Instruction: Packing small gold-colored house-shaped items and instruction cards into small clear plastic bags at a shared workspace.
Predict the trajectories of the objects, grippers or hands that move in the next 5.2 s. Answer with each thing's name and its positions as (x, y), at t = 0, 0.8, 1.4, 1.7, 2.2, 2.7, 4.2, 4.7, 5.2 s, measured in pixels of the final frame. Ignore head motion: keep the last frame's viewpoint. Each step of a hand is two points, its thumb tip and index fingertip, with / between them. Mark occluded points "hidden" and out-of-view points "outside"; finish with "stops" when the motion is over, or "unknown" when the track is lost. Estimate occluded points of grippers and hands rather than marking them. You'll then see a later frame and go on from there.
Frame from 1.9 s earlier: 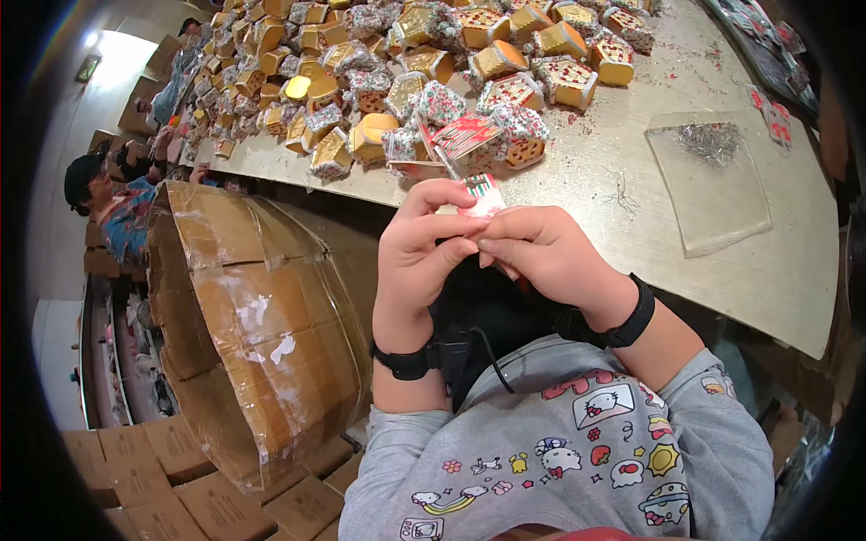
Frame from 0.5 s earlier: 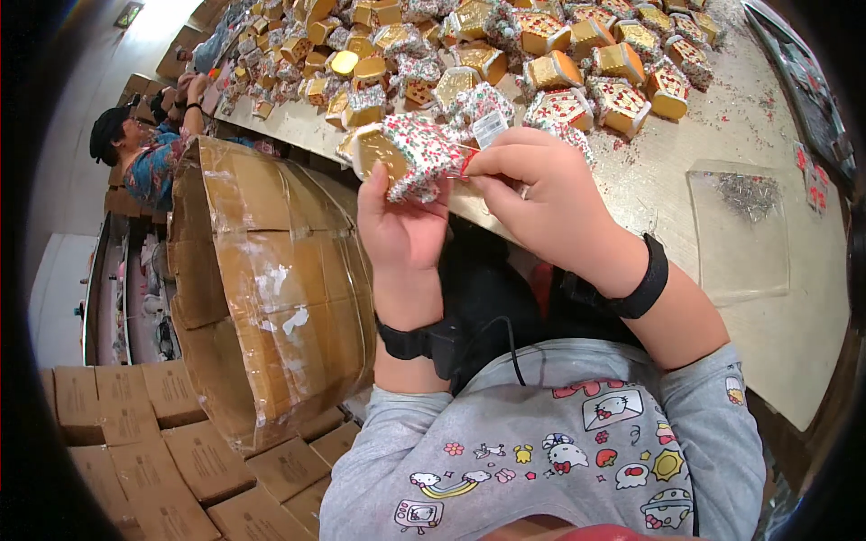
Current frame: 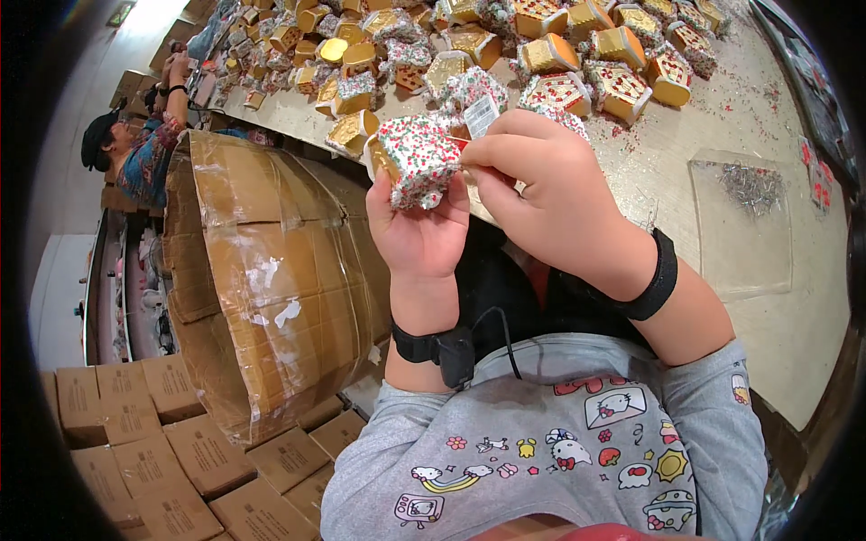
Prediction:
gold house ornament with sprinkled roof: (413, 161) (403, 174) (408, 169) (408, 169) (396, 181) (392, 193) (414, 95) (394, 71) (434, 82)
red and green paper tag: (460, 138) (459, 146) (465, 141) (466, 140) (461, 151) (454, 153) hidden hidden (440, 19)
left hand: (371, 171)/(400, 137) (373, 186)/(389, 151) (363, 186)/(403, 147) (364, 185)/(405, 144) (347, 204)/(373, 159) (345, 220)/(370, 166) (377, 122)/(389, 72) (338, 101)/(353, 47) (392, 6)/outside
right hand: (480, 171)/(472, 164) (475, 198)/(482, 188) (458, 198)/(461, 184) (459, 210)/(464, 189) (457, 225)/(460, 210) (464, 207)/(475, 198) (525, 127)/(531, 90) (531, 113)/(528, 105) (598, 39)/(588, 43)

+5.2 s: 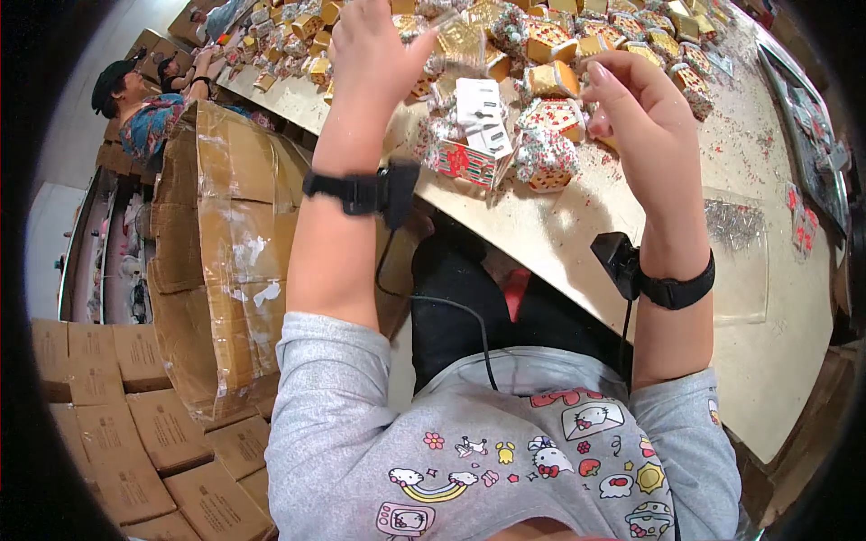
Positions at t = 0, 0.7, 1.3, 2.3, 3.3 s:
gold house ornament with sprinkled roof: (437, 91) (476, 108) outside outside hidden
bunch of tagged house ornaments: (490, 142) (447, 105) (362, 178) (414, 181) (446, 160)
red and green paper tag: (453, 34) (417, 13) hidden hidden hidden
left hand: (412, 15)/outside (394, 12)/(393, 11) unknown
right hand: (593, 69)/(584, 72) (597, 66)/(596, 78) (531, 127)/(534, 119) (375, 121)/(388, 41) (414, 43)/(410, 34)

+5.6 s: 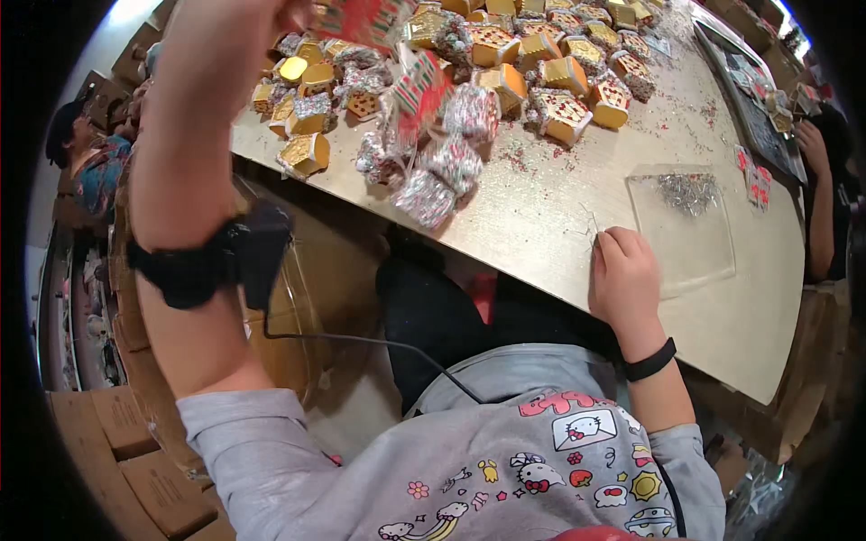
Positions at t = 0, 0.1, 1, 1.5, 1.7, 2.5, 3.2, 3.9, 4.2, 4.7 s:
bunch of tagged house ornaments: (428, 146) (412, 158) (432, 160) stops
red and green paper tag: (363, 19) (365, 45) (522, 189) hidden hidden hidden (524, 189) (523, 194) (506, 176) (507, 182)
left hand: outside outside (573, 232)/(584, 212) (571, 207)/(567, 201) (565, 202)/(563, 194) (581, 226)/(580, 211) (568, 235)/(579, 192) (555, 251)/(571, 243) (545, 241)/(531, 239) (518, 229)/(502, 222)
right hand: (602, 255)/(607, 238) (597, 254)/(598, 251) (599, 227)/(598, 222) (591, 229)/(590, 220) (605, 236)/(606, 224) (595, 210)/(592, 206) (589, 224)/(588, 220) (572, 209)/(559, 211) (541, 205)/(524, 197) (512, 225)/(497, 225)

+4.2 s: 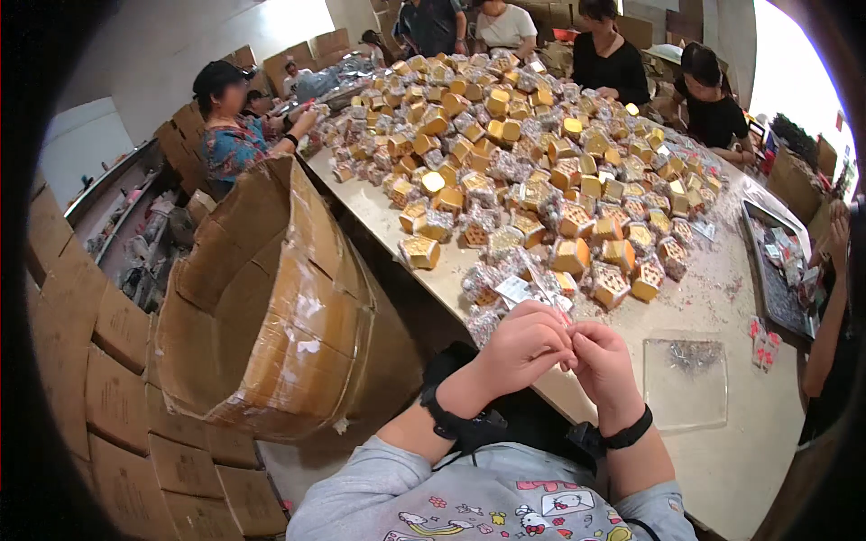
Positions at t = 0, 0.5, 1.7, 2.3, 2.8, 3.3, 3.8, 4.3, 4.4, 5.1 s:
gold house ornament with sprinkled roof: (419, 253) (419, 253) (425, 251) (438, 262) (426, 288) (478, 302) (502, 313) (506, 310) (507, 310) (499, 309)
left hand: (570, 354)/(562, 348) (556, 346)/(547, 339) (433, 252)/(420, 227) (435, 274)/(430, 246) (437, 302)/(423, 269) (465, 311)/(487, 297) (483, 317)/(512, 305) (500, 322)/(517, 300) (504, 324)/(515, 298) (496, 327)/(504, 292)
right hand: (576, 336)/(566, 329) (553, 347)/(543, 343) (564, 343)/(559, 343) (554, 347)/(550, 347) (547, 360)/(544, 361) (548, 343)/(547, 342) (557, 341)/(555, 337) (569, 329)/(567, 323) (567, 328)/(562, 324) (562, 342)/(558, 330)

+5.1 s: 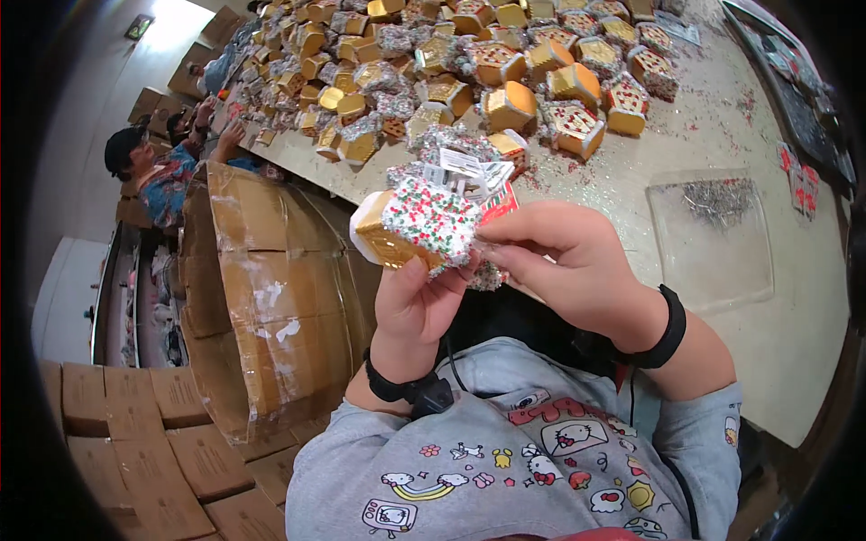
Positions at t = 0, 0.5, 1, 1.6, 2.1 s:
gold house ornament with sprinkled roof: (414, 227) (427, 225) (553, 124) (401, 113) hidden
bunch of tagged house ornaments: (460, 165) (460, 165) (463, 211) (353, 125) (180, 254)
red and green paper tag: (498, 204) (496, 210) (499, 182) hidden hidden
left hand: (404, 262)/(415, 202) (431, 258)/(423, 184) (477, 224)/(481, 168) (258, 98)/(256, 89) (127, 259)/(122, 258)
right hand: (495, 254)/(484, 239) (503, 234)/(507, 223) (545, 202)/(538, 176) (554, 193)/(541, 182) (558, 194)/(544, 183)

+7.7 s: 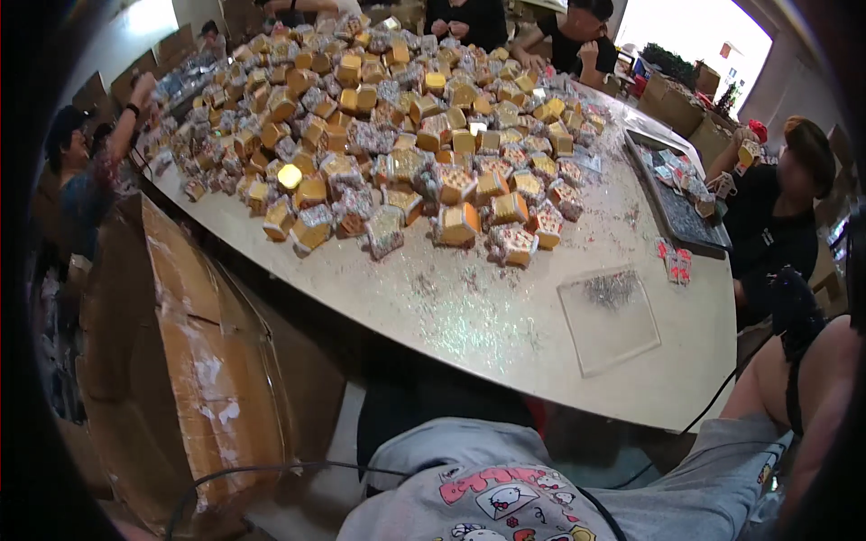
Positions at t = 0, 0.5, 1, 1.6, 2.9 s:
bundle of red paper tags: (675, 261) (675, 261) (675, 261) (673, 261) (463, 278)

